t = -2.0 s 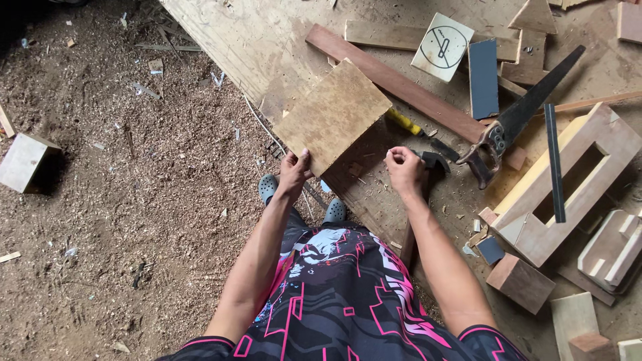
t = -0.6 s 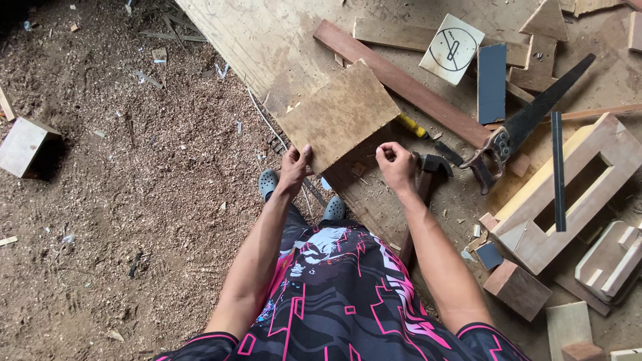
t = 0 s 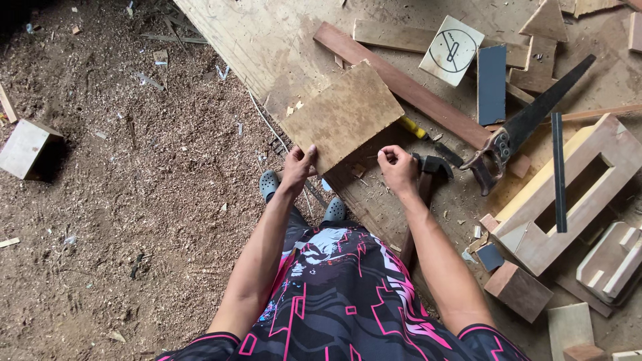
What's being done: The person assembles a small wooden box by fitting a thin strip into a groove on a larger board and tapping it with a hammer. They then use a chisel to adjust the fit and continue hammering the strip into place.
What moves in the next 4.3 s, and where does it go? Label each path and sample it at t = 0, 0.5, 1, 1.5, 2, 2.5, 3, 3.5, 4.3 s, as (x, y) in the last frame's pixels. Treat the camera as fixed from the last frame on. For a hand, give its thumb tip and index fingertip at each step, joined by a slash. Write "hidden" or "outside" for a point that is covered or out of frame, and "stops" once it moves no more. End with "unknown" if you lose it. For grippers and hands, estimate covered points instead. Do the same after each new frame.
plywood board with attached side wall: (342, 117) (341, 115) (264, 82) (343, 121) (318, 85) (307, 88) (333, 122) (338, 124) (329, 126)
small wooden side strip: hidden hidden (367, 147) (367, 147) (367, 147) (367, 147) (367, 147) (367, 147) (380, 141)
left hand: (313, 146)/(315, 151) (309, 144)/(312, 148) (262, 144)/(279, 138) (296, 149)/(304, 155) (265, 107)/(279, 118) (279, 114)/(279, 118) (302, 148)/(302, 160) (293, 143)/(287, 155) (357, 160)/(353, 161)
right hand: (381, 151)/(382, 152) (381, 153)/(383, 153) (379, 153)/(386, 141) (383, 151)/(388, 142) (389, 155)/(393, 140) (386, 158)/(381, 149) (385, 161)/(381, 155) (379, 157)/(379, 146) (396, 141)/(400, 125)

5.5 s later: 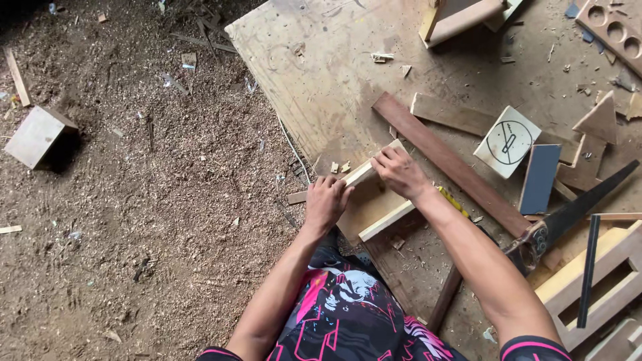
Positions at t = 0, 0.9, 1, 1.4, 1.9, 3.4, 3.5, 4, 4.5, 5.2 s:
plywood board with attached side wall: (371, 201) (371, 201) (371, 201) (371, 201) (371, 201) (391, 210) (391, 209) (376, 199) (372, 196) (378, 198)
small wooden side strip: (365, 170) (351, 178) (350, 180) (355, 189) (347, 202) (405, 278) (409, 281) hidden hidden hidden
left hand: (352, 191)/(344, 186) (347, 185)/(338, 185) (348, 185)/(331, 184) (343, 191)/(322, 211) (344, 199)/(330, 212) (365, 243)/(357, 220) (366, 242)/(358, 221) (361, 233)/(358, 215) (360, 235)/(361, 221) (350, 235)/(343, 259)
right hand: (382, 170)/(375, 160) (377, 165)/(371, 161) (378, 166)/(372, 163) (376, 166)/(370, 164) (376, 178)/(367, 172) (420, 216)/(426, 201) (420, 216)/(425, 200) (412, 219)/(403, 223) (387, 214)/(383, 217) (395, 214)/(393, 219)

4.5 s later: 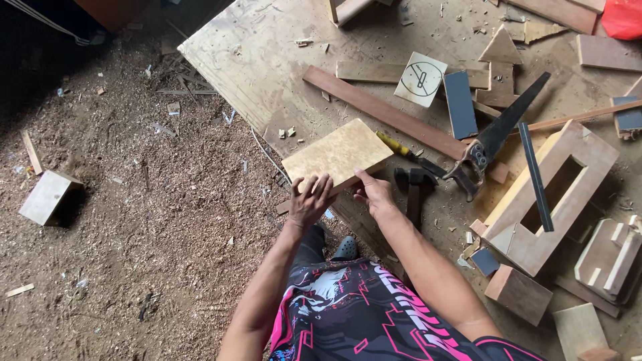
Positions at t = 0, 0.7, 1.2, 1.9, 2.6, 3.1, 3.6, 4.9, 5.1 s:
plywood board with attached side wall: (337, 155) (346, 162) (346, 161) (346, 159) (347, 158) (345, 155) (353, 158) stops
claw hammer with wooden handle: (413, 200) (413, 200) (413, 200) (413, 200) (413, 200) (413, 200) (413, 200) (413, 200) (451, 197)
left hand: (336, 194)/(331, 177) (329, 199)/(327, 224) (340, 191)/(342, 198) (341, 192)/(341, 200) (343, 192)/(340, 201) (340, 189)/(340, 198) (320, 192)/(336, 218) (377, 174)/(378, 171) (374, 178)/(376, 173)
right hand: (356, 171)/(356, 178) (368, 175)/(369, 182) (368, 173)/(368, 182) (369, 175)/(373, 183) (371, 175)/(372, 187) (379, 172)/(376, 176) (381, 164)/(379, 175) (428, 217)/(439, 216) (417, 222)/(437, 218)

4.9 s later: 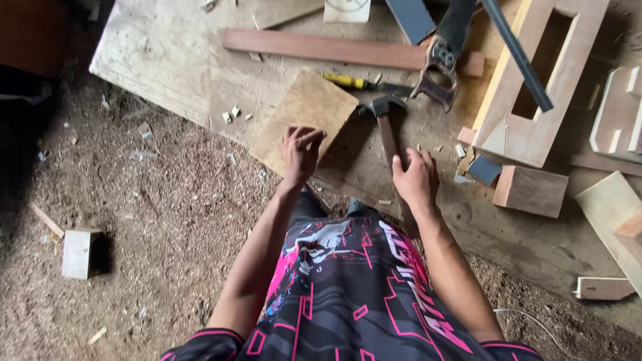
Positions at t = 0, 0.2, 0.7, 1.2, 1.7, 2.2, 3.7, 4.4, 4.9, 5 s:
claw hammer with wooden handle: (388, 139) (387, 139) (389, 136) (387, 136) (375, 140) (362, 144) stops
left hand: (323, 134)/(323, 130) (323, 138)/(323, 132) (324, 134)/(325, 128) (323, 132)/(323, 126) (326, 134)/(323, 127) (327, 136)/(325, 130) (327, 136)/(328, 130) (325, 155)/(294, 117) (326, 160)/(311, 136) (327, 163)/(311, 136)
right hand: (396, 155)/(408, 148) (387, 164)/(407, 151) (383, 161)/(399, 148) (382, 160)/(394, 152) (373, 160)/(381, 160) (366, 162)/(374, 159) (369, 167)/(376, 165) (366, 166)/(374, 159) (371, 167)/(378, 161) (370, 168)/(378, 163)

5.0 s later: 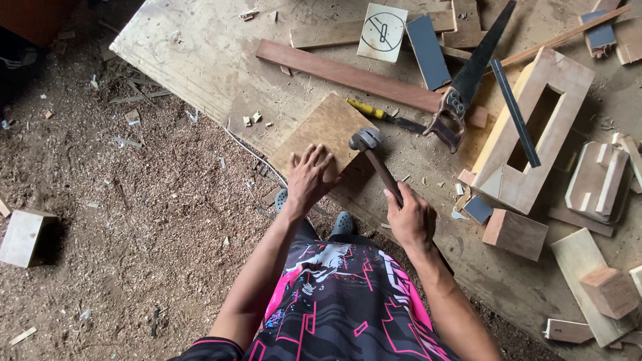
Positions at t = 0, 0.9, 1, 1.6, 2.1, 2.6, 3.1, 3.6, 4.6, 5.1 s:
left hand: (340, 182)/(330, 154) (350, 202)/(338, 206) (345, 218)/(340, 223) (325, 190)/(316, 184) (328, 189)/(322, 186) (327, 190)/(320, 185) (332, 192)/(314, 184) (338, 189)/(327, 172) (344, 175)/(335, 150) (343, 173)/(334, 149)

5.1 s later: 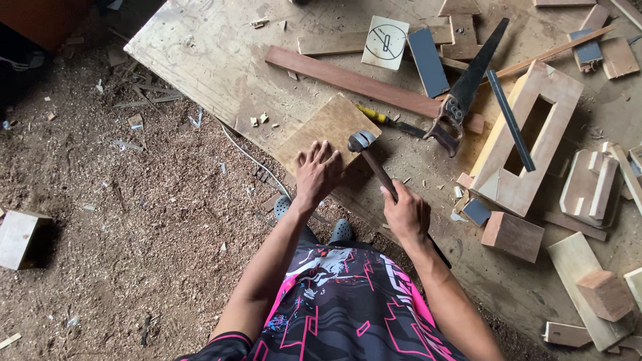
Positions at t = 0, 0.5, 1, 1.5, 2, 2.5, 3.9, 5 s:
claw hammer with wooden handle: (378, 172) (377, 172) (377, 170) (377, 174) (377, 171) (375, 171) (391, 174) (395, 167)
right hand: (384, 190)/(389, 188) (382, 189)/(387, 185) (383, 188)/(388, 184) (383, 191)/(389, 190) (382, 188)/(388, 185) (381, 190)/(386, 188) (392, 193)/(395, 193) (397, 186)/(401, 191)

